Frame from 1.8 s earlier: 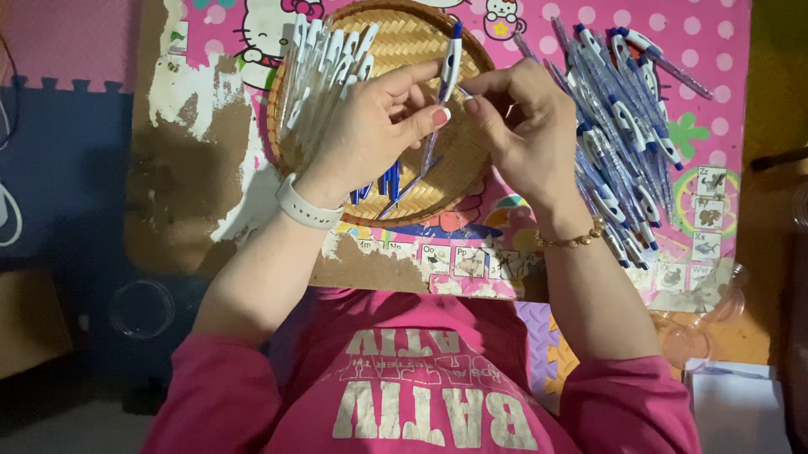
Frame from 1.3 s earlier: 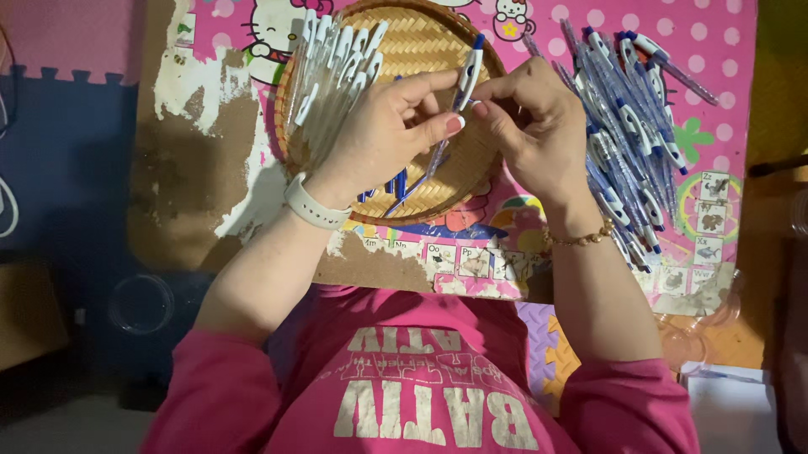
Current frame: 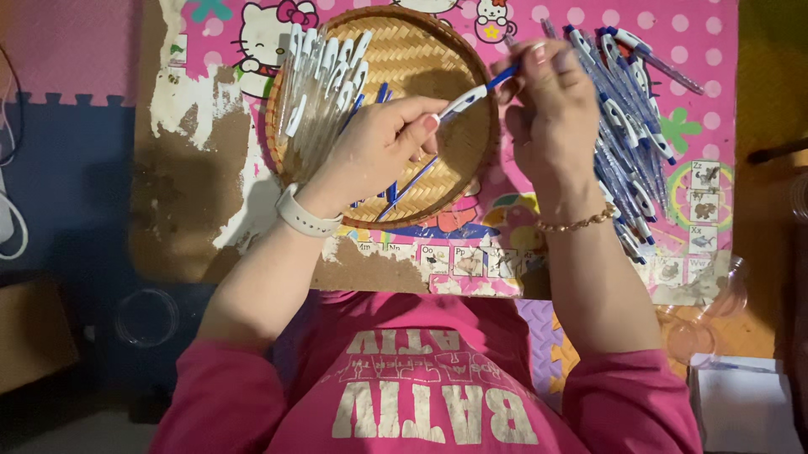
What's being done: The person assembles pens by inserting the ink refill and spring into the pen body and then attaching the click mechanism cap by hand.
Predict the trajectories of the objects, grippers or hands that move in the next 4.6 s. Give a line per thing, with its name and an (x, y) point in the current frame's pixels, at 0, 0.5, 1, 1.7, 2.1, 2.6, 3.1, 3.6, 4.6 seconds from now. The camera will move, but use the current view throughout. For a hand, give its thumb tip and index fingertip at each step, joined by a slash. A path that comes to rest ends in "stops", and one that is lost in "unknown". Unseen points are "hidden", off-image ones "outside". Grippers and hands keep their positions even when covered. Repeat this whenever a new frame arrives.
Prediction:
clear pen barrel with white clip: (436, 122) (403, 103) (406, 100) (334, 126) stops
blue ink refill with click cap: (490, 86) (529, 62) (531, 69) (498, 86) (489, 95) (455, 117) (409, 137) (372, 203) hidden
thin blue rod: hidden (635, 52) (639, 43) (598, 48) (585, 53) (553, 70) (505, 98) (475, 123) hidden
left hand: (434, 122)/(452, 110) (405, 103)/(420, 84) (415, 96)/(427, 93) (314, 110)/(326, 91) (309, 111)/(308, 83) (384, 170)/(386, 170) (363, 191)/(368, 164) (350, 180)/(340, 151) (448, 180)/(452, 181)
right hand: (529, 51)/(520, 55) (618, 30)/(597, 35) (620, 25)/(605, 22) (574, 34)/(560, 32) (560, 40)/(546, 47) (520, 60)/(505, 70) (463, 94)/(450, 97) (428, 125)/(420, 110) (570, 100)/(591, 111)

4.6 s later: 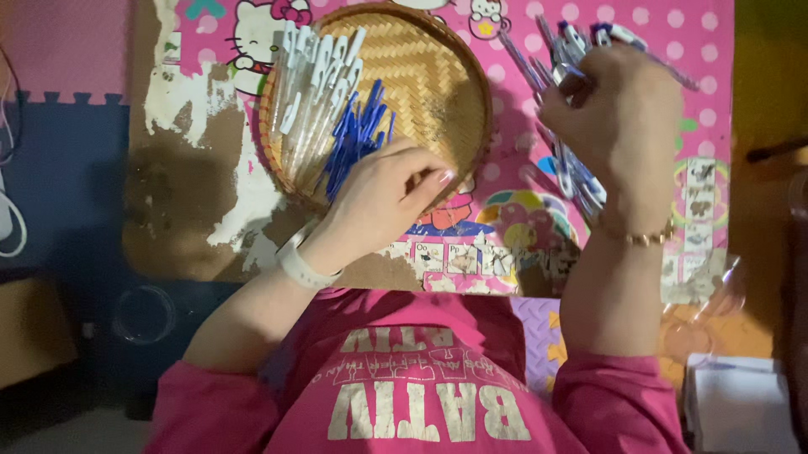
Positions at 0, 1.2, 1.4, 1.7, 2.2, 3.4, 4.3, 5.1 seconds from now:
thin blue rod: hidden (451, 94) (453, 97) (453, 103) (454, 88) (510, 67) (564, 52) (545, 93)
clear pen barrel with white clip: hidden (435, 100) (435, 103) (437, 105) (426, 96) (432, 102) (382, 69) (369, 88)
blue ink refill with click cap: hidden hidden hidden hidden hidden (487, 91) (504, 87) (515, 102)
left hand: (442, 175)/(446, 176) (436, 114)/(444, 81) (437, 121)/(440, 82) (438, 123)/(442, 85) (429, 111)/(430, 75) (440, 93)/(448, 93) (381, 80)/(391, 56) (371, 79)/(384, 76)
right hand: (566, 96)/(587, 108) (454, 96)/(459, 102) (452, 98)/(455, 101) (459, 105)/(455, 103) (463, 93)/(464, 102) (485, 77)/(470, 90) (525, 58)/(520, 59) (536, 104)/(549, 120)

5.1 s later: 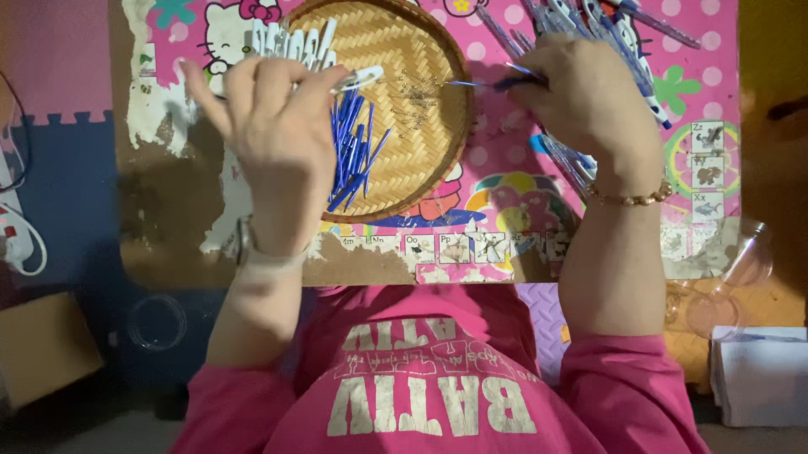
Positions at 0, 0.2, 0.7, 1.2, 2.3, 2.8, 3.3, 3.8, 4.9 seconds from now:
thin blue rod: (523, 71) (511, 71) (480, 74) hidden hidden (407, 100) (397, 107) (405, 107) (489, 43)
clear pen barrel with white clip: (331, 88) (307, 111) (294, 121) (305, 120) hidden hidden hidden hidden hidden
blue ink refill with click cap: (495, 83) (432, 125) (387, 199) stops
clear pen barrel with white clip: hidden hidden hidden hidden (381, 105) (385, 113) (387, 114) (390, 118) (397, 129)
left hand: (332, 79)/(344, 74) (302, 100)/(310, 96) (265, 130)/(275, 101) (289, 132)/(290, 109) (383, 101)/(403, 68) (382, 102)/(408, 77) (382, 104)/(412, 78) (388, 105)/(409, 80) (394, 122)/(417, 101)
right hand: (515, 84)/(531, 100) (460, 136)/(431, 117) (481, 67)/(461, 52) (543, 53)/(551, 64) (445, 73)/(454, 76) (411, 100)/(416, 104) (401, 110)/(399, 109) (405, 111)/(405, 113) (459, 48)/(456, 65)

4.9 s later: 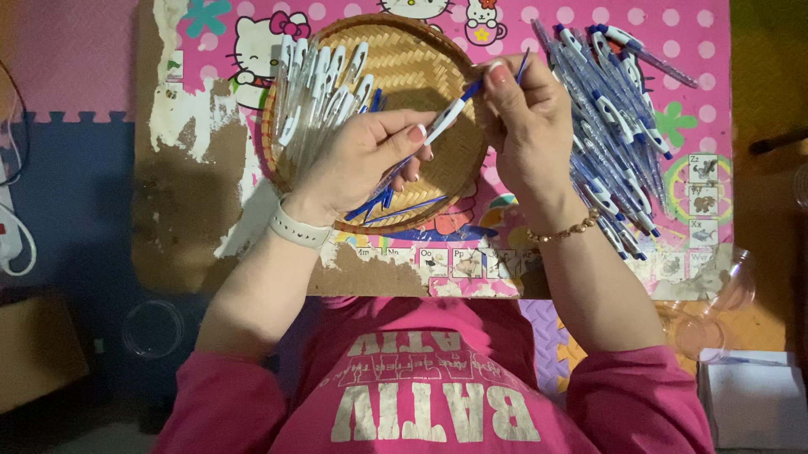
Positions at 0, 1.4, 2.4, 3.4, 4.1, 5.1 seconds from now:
thin blue rod: (521, 68) (520, 75) (516, 74) (528, 68) (545, 91) hidden
clear pen barrel with white clip: (423, 143) (424, 139) (428, 88) (395, 124) (392, 112) (282, 139)
blue ink refill with click cap: (471, 91) (482, 83) (501, 81) (478, 94) (513, 109) (378, 176)
left hand: (422, 136)/(442, 118) (417, 132)/(451, 124) (420, 98)/(450, 70) (414, 118)/(421, 104) (413, 116)/(413, 86) (266, 167)/(297, 143)
right hand: (494, 70)/(488, 86) (485, 81)/(466, 80) (473, 79)/(469, 71) (483, 85)/(477, 82) (536, 107)/(555, 116) (408, 183)/(404, 167)

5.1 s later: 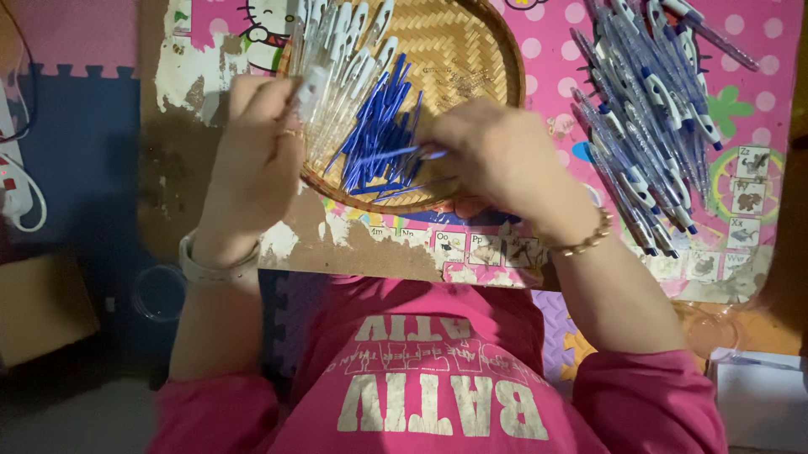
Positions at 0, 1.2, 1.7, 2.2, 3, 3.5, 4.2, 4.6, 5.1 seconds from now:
clear pen barrel with white clip: (298, 107) (302, 86) (295, 78) (283, 79) hidden hidden hidden hidden hidden
blue ink refill with click cap: (401, 154) (398, 185) stops
clear pen barrel with white clip: hidden hidden hidden hidden hidden hidden (480, 84) (457, 56) (470, 79)
left hand: (280, 137)/(314, 112) (294, 79)/(296, 87) (307, 104)/(291, 103) (267, 90)/(257, 63) (314, 15)/outside (483, 79)/(491, 72) (468, 89)/(495, 87) (452, 89)/(465, 45) (459, 102)/(480, 57)
right hand: (430, 163)/(427, 145) (645, 20)/(631, 23) (597, 27)/(596, 33) (607, 21)/(598, 24) (636, 48)/(630, 52) (595, 103)/(615, 113) (454, 129)/(467, 146) (519, 81)/(514, 91) (500, 69)/(500, 66)

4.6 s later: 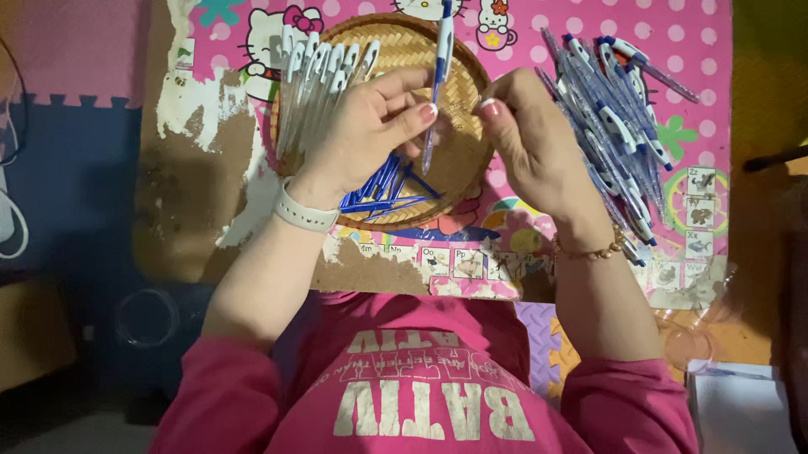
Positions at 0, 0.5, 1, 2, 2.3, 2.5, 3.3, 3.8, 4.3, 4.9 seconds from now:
thin blue rod: hidden (474, 96) (471, 103) (525, 75) (558, 69) (558, 67) (549, 66) (529, 78) (544, 77) (529, 83)
clear pen barrel with white clip: (437, 88) (449, 108) (452, 112) (454, 125) (450, 136) (447, 136) (439, 104) (439, 103) (373, 98) (397, 125)
blue ink refill with click cap: hidden hidden hidden hidden (511, 80) (513, 75) (513, 101) (485, 91) stops
left hand: (433, 117)/(443, 79) (439, 128)/(457, 90) (443, 132)/(456, 91) (442, 141)/(461, 106) (442, 151)/(470, 118) (439, 145)/(469, 124) (426, 111)/(438, 95) (427, 111)/(454, 84) (352, 105)/(362, 79) (390, 133)/(398, 114)
right hand: (490, 109)/(487, 118) (474, 100)/(475, 97) (472, 102)/(474, 107) (496, 81)/(497, 97) (527, 63)/(522, 78) (532, 61)/(520, 70) (519, 79)/(510, 81) (488, 85)/(493, 89) (499, 94)/(497, 94) (497, 96)/(490, 93)

